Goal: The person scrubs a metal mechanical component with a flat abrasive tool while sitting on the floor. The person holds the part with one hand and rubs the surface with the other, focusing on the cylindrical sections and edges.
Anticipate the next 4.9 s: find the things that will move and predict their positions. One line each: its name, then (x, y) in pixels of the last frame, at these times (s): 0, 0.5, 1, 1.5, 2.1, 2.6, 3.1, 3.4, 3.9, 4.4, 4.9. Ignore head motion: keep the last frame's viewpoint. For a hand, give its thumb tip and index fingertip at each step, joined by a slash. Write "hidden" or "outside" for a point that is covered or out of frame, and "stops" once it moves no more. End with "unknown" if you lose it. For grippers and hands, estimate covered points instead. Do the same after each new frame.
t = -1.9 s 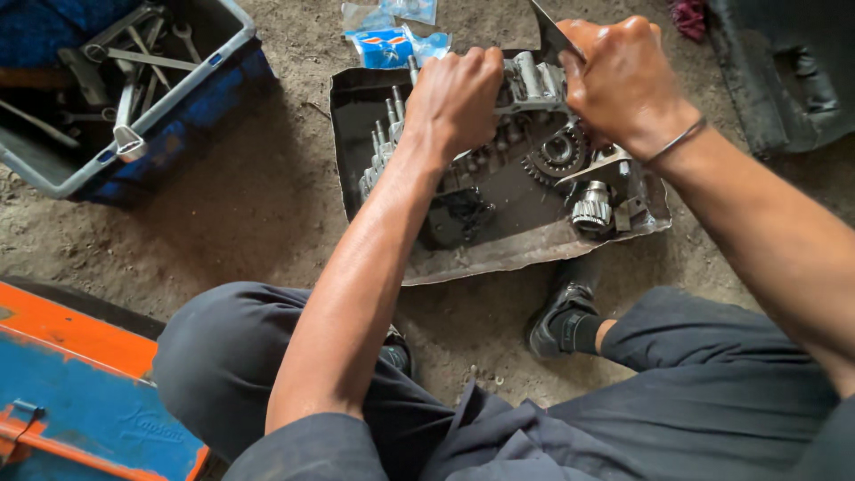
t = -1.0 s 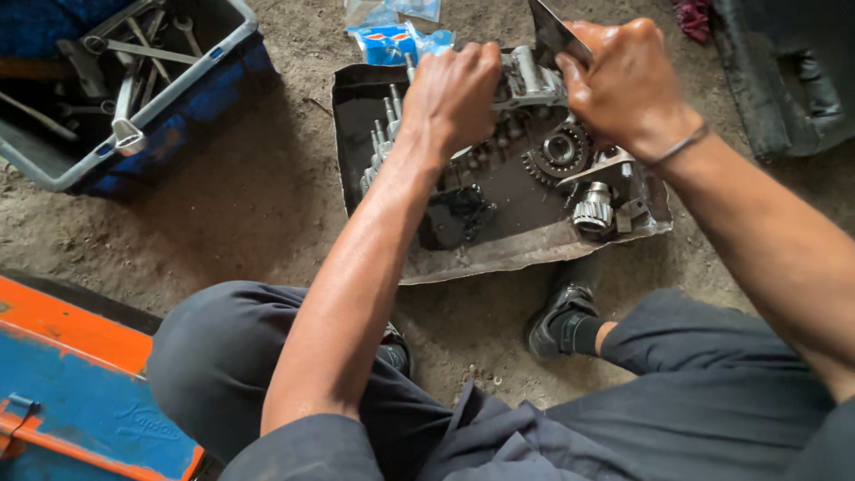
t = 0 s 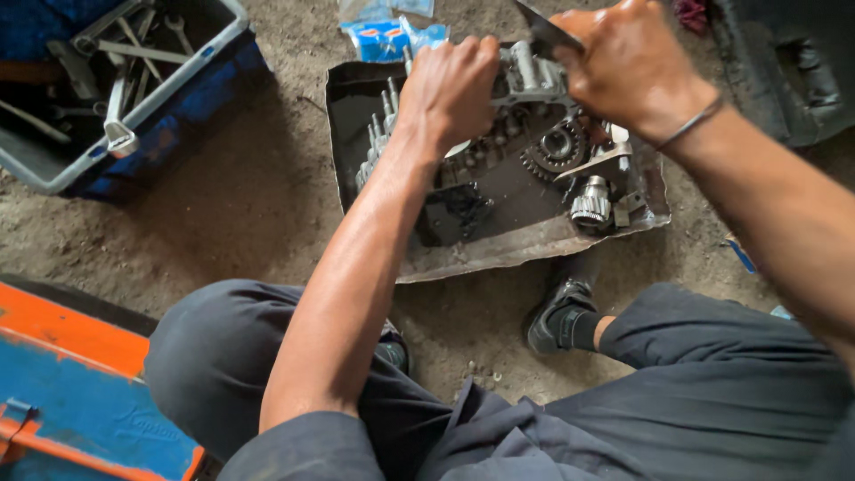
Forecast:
grey metal engine casing with studs: (473, 115) (474, 114) (476, 116) (479, 120) (476, 118) (477, 120) (479, 122) (478, 125) (491, 125) (493, 131) (485, 130)
flat rectangular metal scraper plate: (549, 29) (561, 29) (572, 41) (560, 37) (553, 42) (554, 46) (575, 44) (587, 55) (616, 86) (592, 97) (574, 74)
left hand: (476, 93)/(481, 63) (473, 94)/(481, 63) (470, 96)/(480, 65) (466, 93)/(477, 67) (472, 91)/(482, 62) (471, 96)/(481, 68) (471, 101)/(480, 72) (468, 104)/(478, 77) (468, 115)/(477, 94) (474, 127)/(498, 74) (467, 135)/(492, 84)
right hand: (570, 49)/(567, 49) (575, 59)/(572, 46) (572, 70)/(573, 58) (575, 58)/(575, 48) (569, 65)/(563, 51) (568, 68)/(579, 65) (585, 68)/(601, 58) (586, 76)/(592, 65) (597, 98)/(595, 89) (588, 126)/(595, 118) (569, 108)/(589, 108)

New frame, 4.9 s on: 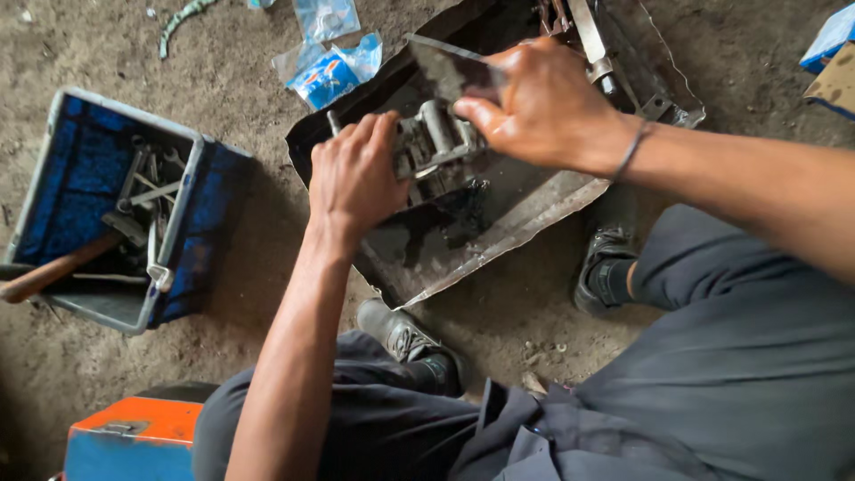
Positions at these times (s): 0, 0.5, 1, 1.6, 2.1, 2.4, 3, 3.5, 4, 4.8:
flat rectangular metal scraper plate: (454, 72) (453, 87) (450, 78) (454, 63) (492, 32) (459, 35) (444, 52) (472, 26) (448, 62) (446, 60)
left hand: (400, 170)/(393, 116) (401, 160)/(391, 105) (400, 163)/(387, 108) (402, 159)/(393, 113) (399, 154)/(393, 116) (418, 148)/(410, 120) (415, 139)/(415, 117) (419, 132)/(417, 112) (419, 137)/(417, 110) (424, 138)/(420, 109)
right hand: (467, 107)/(490, 92) (464, 118)/(479, 112) (463, 110)/(485, 109) (457, 94)/(497, 105) (479, 66)/(536, 95) (457, 67)/(522, 75) (461, 76)/(496, 68) (466, 58)/(507, 46) (468, 87)/(498, 76) (474, 89)/(501, 72)

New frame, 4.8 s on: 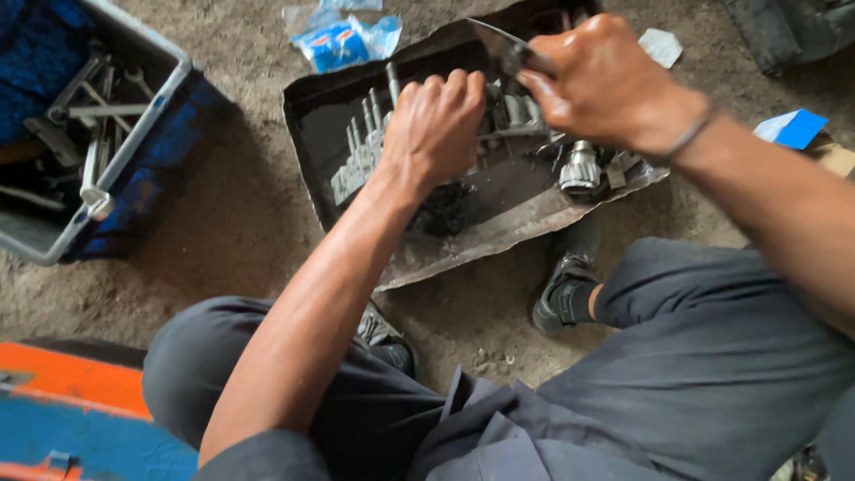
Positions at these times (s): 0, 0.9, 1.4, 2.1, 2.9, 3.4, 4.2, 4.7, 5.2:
flat rectangular metal scraper plate: (509, 51) (502, 45) (507, 60) (506, 70) (494, 47) (494, 56) (498, 62) (488, 44) (497, 42)
right hand: (526, 84)/(554, 77) (521, 75)/(550, 77) (523, 98)/(548, 91) (518, 102)/(545, 95) (515, 85)/(541, 83) (512, 87)/(536, 87) (514, 86)/(535, 80) (505, 74)/(534, 75) (509, 72)/(537, 72)

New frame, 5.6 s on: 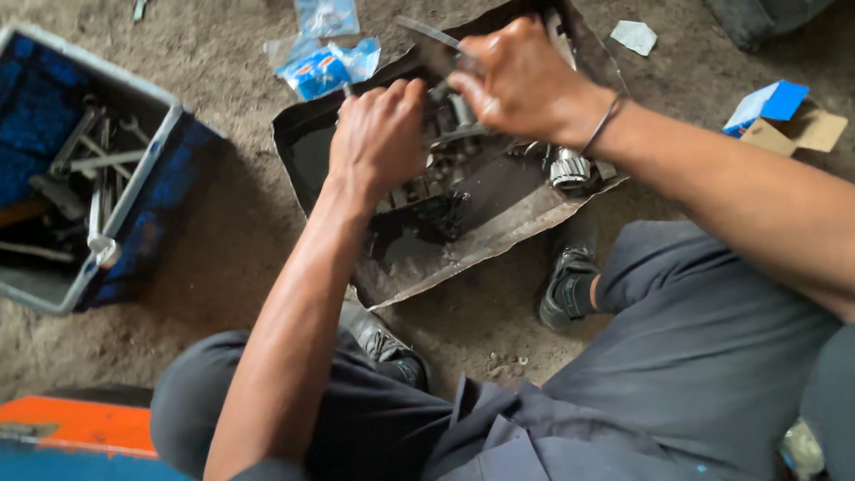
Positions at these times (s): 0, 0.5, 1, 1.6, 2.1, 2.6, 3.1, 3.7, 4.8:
grey metal engine casing with studs: (421, 147) (419, 146) (413, 150) (413, 146) (408, 146) (421, 148) (410, 137) (409, 121) (420, 132)
flat rectangular metal scraper plate: (440, 51) (446, 69) (435, 57) (435, 55) (440, 76) (522, 16) (477, 83) (458, 106) (472, 57)
left hand: (408, 131)/(413, 103) (411, 140)/(408, 95) (409, 137)/(403, 99) (416, 136)/(404, 100) (406, 135)/(396, 102) (405, 156)/(406, 96) (339, 112)/(343, 16) (419, 96)/(381, 85) (409, 85)/(391, 95)
right hand: (460, 88)/(485, 80) (461, 103)/(476, 89) (456, 89)/(468, 73) (449, 89)/(463, 79) (456, 107)/(473, 100) (494, 57)/(538, 66) (471, 112)/(514, 140) (447, 129)/(456, 129) (471, 90)/(497, 97)

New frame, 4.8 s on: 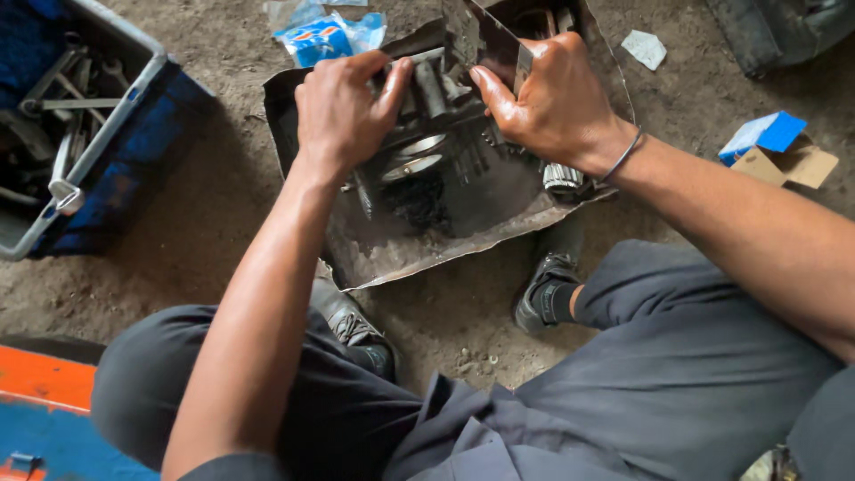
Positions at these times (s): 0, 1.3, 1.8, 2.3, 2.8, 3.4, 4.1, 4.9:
grey metal engine casing with studs: (417, 118) (395, 132) (400, 130) (398, 130) (393, 129) stops
flat rectangular metal scraper plate: (484, 44) (504, 76) (505, 95) (470, 93) (483, 93) (463, 104) (472, 94) (454, 110)
left hand: (412, 64)/(390, 73) (403, 61)/(384, 63) (408, 65)/(390, 66) (411, 64)/(393, 71) (411, 68)/(392, 74) (413, 64)/(398, 69) (421, 63)/(408, 86) (420, 67)/(408, 86)
right hand: (478, 80)/(504, 91) (501, 113)/(545, 101) (502, 119)/(555, 129) (467, 86)/(484, 51) (478, 86)/(492, 50) (469, 92)/(497, 75) (471, 100)/(479, 77) (464, 114)/(472, 90)

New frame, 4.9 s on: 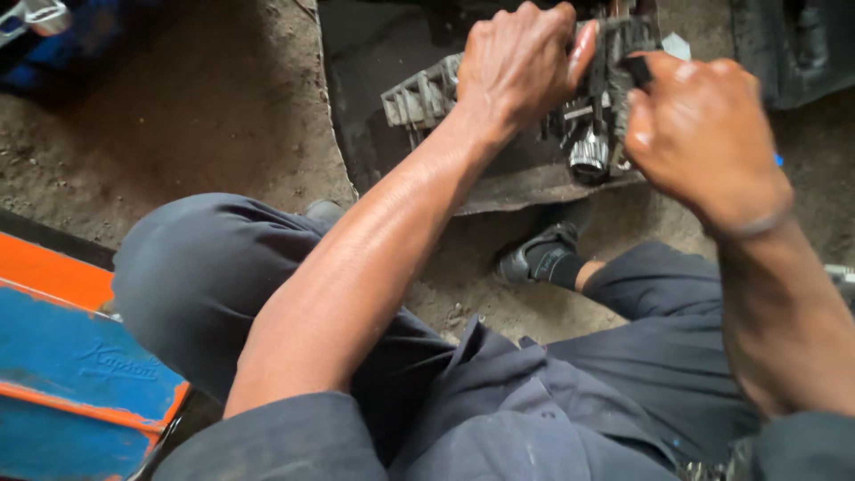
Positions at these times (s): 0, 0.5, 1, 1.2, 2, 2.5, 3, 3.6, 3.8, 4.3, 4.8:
grey metal engine casing with studs: (518, 83) (520, 81) (520, 86) (516, 79) (517, 85) (539, 73) (580, 78) stops
flat rectangular metal scraper plate: (628, 91) (642, 82) (638, 92) (641, 83) (646, 96) (638, 89) (639, 107) (646, 104) (649, 103) (656, 101) (661, 99)
right hand: (644, 99)/(658, 78) (646, 95)/(673, 90) (641, 89)/(660, 73) (650, 86)/(676, 83) (645, 78)/(677, 90) (644, 98)/(664, 96) (652, 97)/(693, 124) (625, 105)/(629, 61) (651, 88)/(663, 73) (664, 87)/(659, 89) (670, 84)/(653, 70)

